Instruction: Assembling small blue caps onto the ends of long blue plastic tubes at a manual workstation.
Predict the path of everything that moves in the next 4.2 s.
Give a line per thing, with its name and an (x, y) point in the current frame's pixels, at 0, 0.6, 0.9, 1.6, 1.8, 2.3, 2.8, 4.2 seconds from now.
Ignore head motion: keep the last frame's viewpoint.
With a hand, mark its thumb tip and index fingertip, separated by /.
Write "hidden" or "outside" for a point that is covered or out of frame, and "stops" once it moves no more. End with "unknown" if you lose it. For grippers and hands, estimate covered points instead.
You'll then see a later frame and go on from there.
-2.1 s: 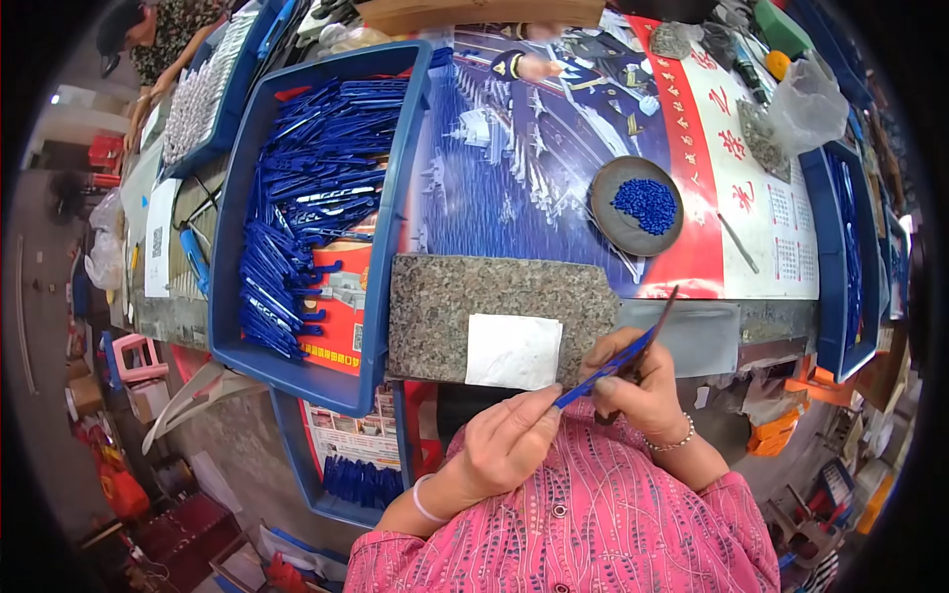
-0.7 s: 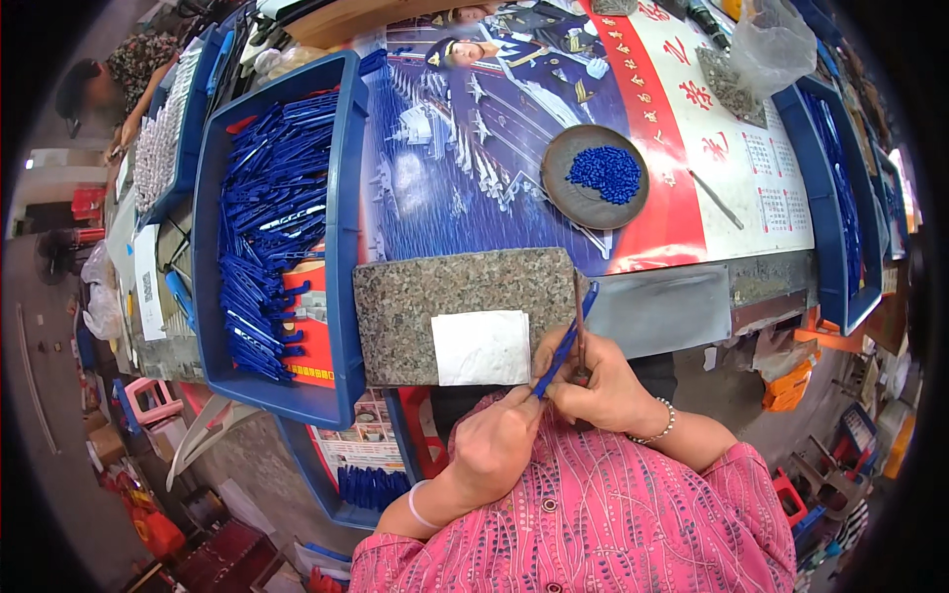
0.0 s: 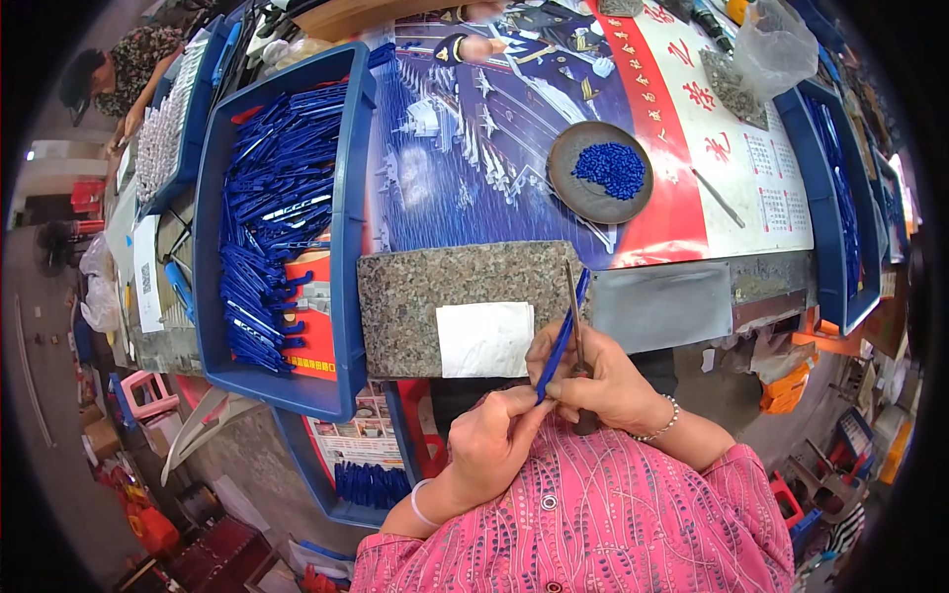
long blue plastic piece with curved end: (562, 339) (562, 342) (568, 346) (546, 375) (532, 376) (516, 379) (534, 369) (532, 375)
dark-handled screwdriver: (578, 344) (582, 340) (604, 326) (619, 337) (623, 340) (634, 348) (592, 339) (577, 332)
left hand: (544, 405)/(527, 398) (547, 406)/(530, 398) (546, 406)/(530, 399) (518, 362)/(537, 343) (512, 374)/(525, 358) (512, 378)/(526, 358) (527, 391)/(522, 360) (521, 393)/(521, 368)
right hand: (548, 391)/(538, 351) (554, 372)/(539, 350) (570, 341)/(563, 324) (559, 408)/(559, 389) (581, 424)/(560, 391) (582, 373)/(574, 352) (549, 373)/(535, 342) (545, 361)/(535, 333)

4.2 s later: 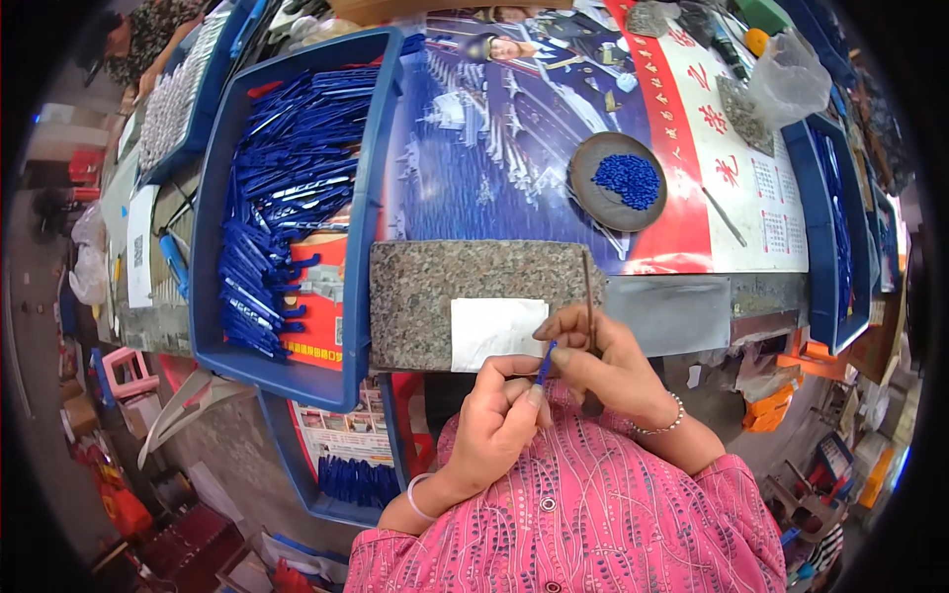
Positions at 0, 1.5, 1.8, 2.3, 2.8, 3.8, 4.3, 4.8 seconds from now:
long blue plastic piece with curved end: (543, 372) (544, 380) (554, 357) (551, 366) (572, 354) (568, 368) (573, 361) (560, 348)
dark-handled screwdriver: (590, 332) (610, 293) (609, 291) (603, 290) (626, 302) (617, 313) (627, 302) (617, 291)
left hand: (531, 390)/(531, 366) (546, 353)/(568, 350) (549, 334)/(573, 325) (550, 342)/(573, 328) (568, 359)/(578, 348) (568, 381)/(572, 379) (578, 373)/(566, 351) (568, 361)/(553, 342)
right hand: (559, 358)/(548, 330) (573, 321)/(564, 317) (577, 338)/(563, 303) (571, 340)/(563, 305) (585, 349)/(577, 310) (582, 330)/(573, 331) (601, 321)/(583, 316) (587, 313)/(562, 301)

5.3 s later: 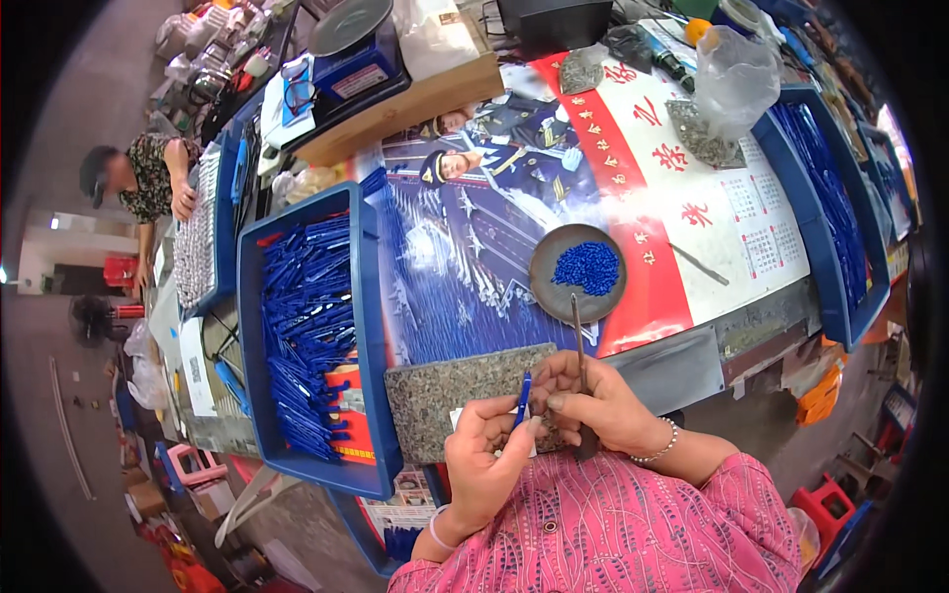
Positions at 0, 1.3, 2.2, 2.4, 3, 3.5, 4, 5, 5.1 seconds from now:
long blue plastic piece with curved end: (522, 406) (519, 433) (537, 429) (542, 425) (537, 435) (538, 439) (547, 437) (555, 412) (555, 413)
dark-handled screwdriver: (583, 374) (630, 280) stops
slim metal tweezers: (698, 264) (698, 264) (736, 247) (686, 350) (620, 410) (606, 437) (606, 396) (735, 278) (733, 270)
left hand: (530, 423)/(513, 406) (513, 410)/(538, 407) (530, 403)/(556, 401) (535, 400)/(561, 395) (527, 403)/(557, 399) (533, 409)/(547, 417) (542, 410)/(556, 413) (554, 427)/(555, 413) (555, 429)/(556, 414)
right hand: (552, 402)/(537, 379) (709, 265)/(699, 242) (742, 242)/(735, 210) (674, 324)/(677, 302) (584, 425)/(588, 411) (570, 431)/(573, 422) (578, 413)/(575, 402) (716, 288)/(719, 263) (719, 278)/(721, 251)

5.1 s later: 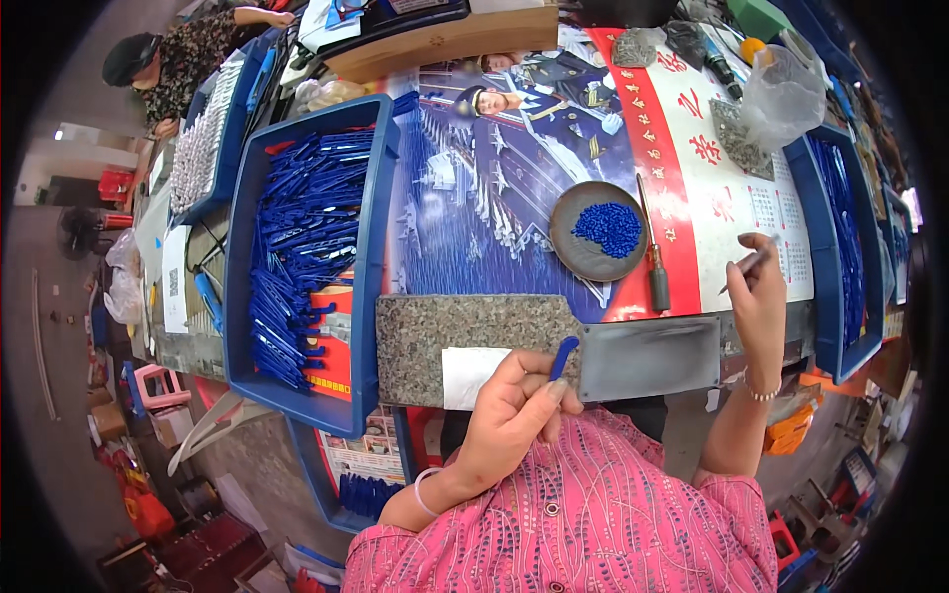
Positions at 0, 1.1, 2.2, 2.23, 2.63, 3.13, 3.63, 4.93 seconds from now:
long blue plastic piece with curved end: (558, 368) (530, 379) (506, 405) (507, 406) (507, 410) (502, 410) (506, 414) (506, 440)
dark-handled screwdriver: (654, 249) (678, 238) (449, 460) (443, 459) (452, 436) (436, 445) (453, 449) (566, 363)
slim metal tweezers: (750, 264) hidden (716, 251) stops
left hand: (555, 385)/(558, 370) (525, 395)/(532, 377) (509, 416)/(524, 426) (508, 417)/(524, 426) (508, 417)/(524, 427) (504, 418)/(521, 432) (509, 418)/(525, 423) (515, 411)/(532, 418)
right hand: (734, 270)/(739, 246) (691, 241)/(689, 230) (486, 434)/(490, 417) (483, 440)/(486, 422) (481, 417)/(481, 407) (463, 429)/(481, 412) (475, 431)/(481, 414) (536, 384)/(535, 388)

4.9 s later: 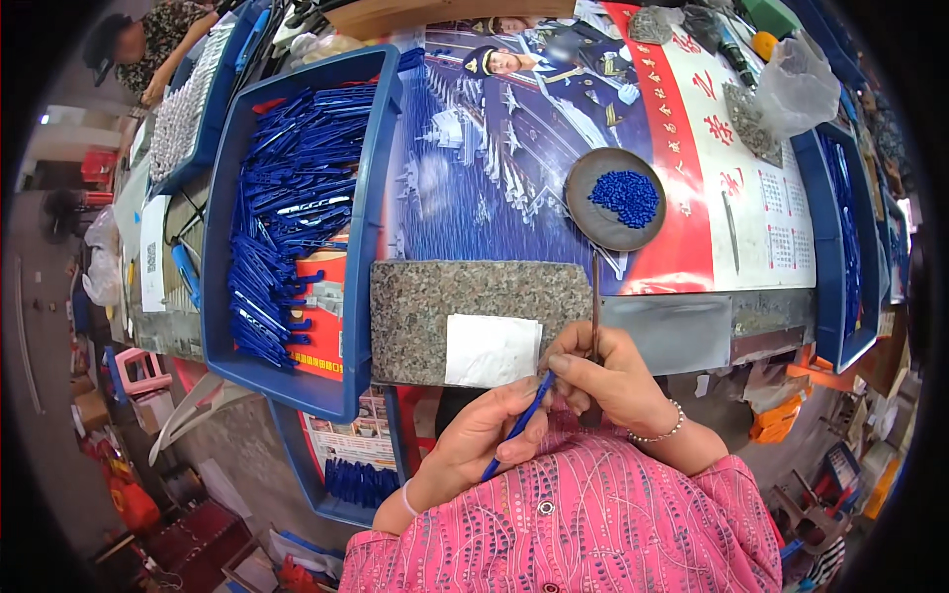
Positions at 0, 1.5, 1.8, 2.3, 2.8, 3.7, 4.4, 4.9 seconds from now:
long blue plastic piece with curved end: (520, 423) (533, 404) (546, 381) (578, 349) (584, 356) (572, 371) (558, 371) (553, 375)
dark-handled screwdriver: (596, 335) (587, 335) (605, 311) (637, 288) (640, 288) (633, 297) (608, 312) (606, 314)
left hand: (530, 390)/(549, 397) (535, 408)/(542, 402) (546, 391)/(550, 380) (582, 366)/(572, 352) (592, 364)/(581, 350) (579, 376)/(569, 358) (556, 380)/(555, 377) (551, 380)/(550, 380)
right hand: (555, 360)/(551, 365) (549, 354)/(542, 362) (564, 333)/(558, 337) (600, 306)/(589, 309) (608, 301)/(597, 309) (598, 314)/(587, 322) (575, 322)/(565, 340) (572, 326)/(565, 342)

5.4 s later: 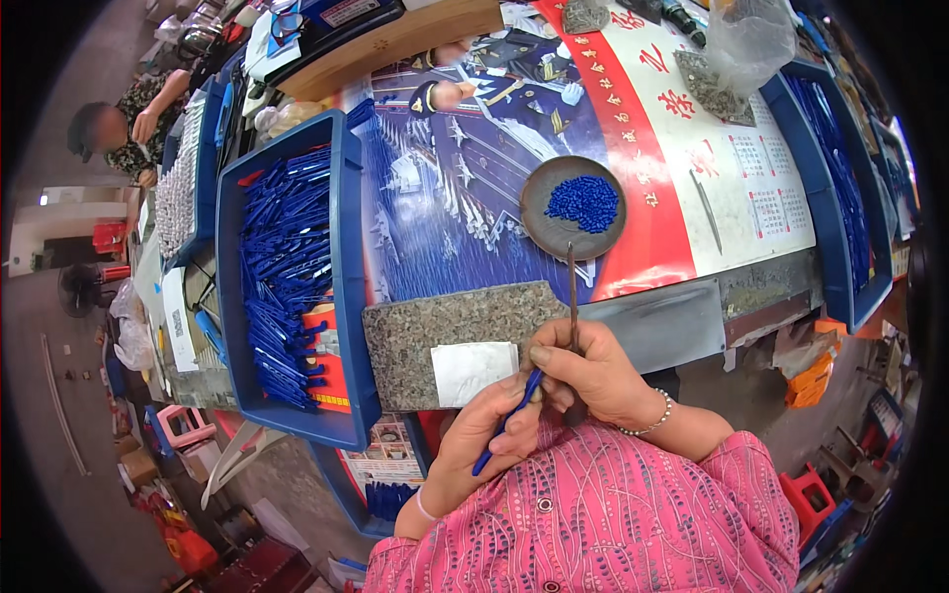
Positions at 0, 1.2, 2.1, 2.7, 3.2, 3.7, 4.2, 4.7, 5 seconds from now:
long blue plastic piece with curved end: (509, 418) (522, 425) (537, 409) (537, 414) (535, 420) (492, 450) (482, 448) (470, 460) (466, 459)
dark-handled screwdriver: (574, 331) (580, 332) (578, 339) (580, 344) (577, 351) (554, 368) (534, 375) (502, 394) (497, 391)
left hand: (519, 387)/(536, 394) (528, 389)/(546, 390) (547, 413)/(530, 398) (548, 415)/(536, 396) (542, 421)/(533, 408) (499, 420)/(523, 424) (493, 417)/(505, 425) (476, 428)/(490, 440) (472, 425)/(486, 436)
right hand: (536, 350)/(535, 364) (540, 351)/(539, 365) (547, 353)/(548, 361) (549, 357)/(550, 367) (545, 367)/(546, 377) (524, 383)/(525, 393) (503, 385)/(509, 402) (476, 400)/(485, 414) (471, 396)/(479, 410)

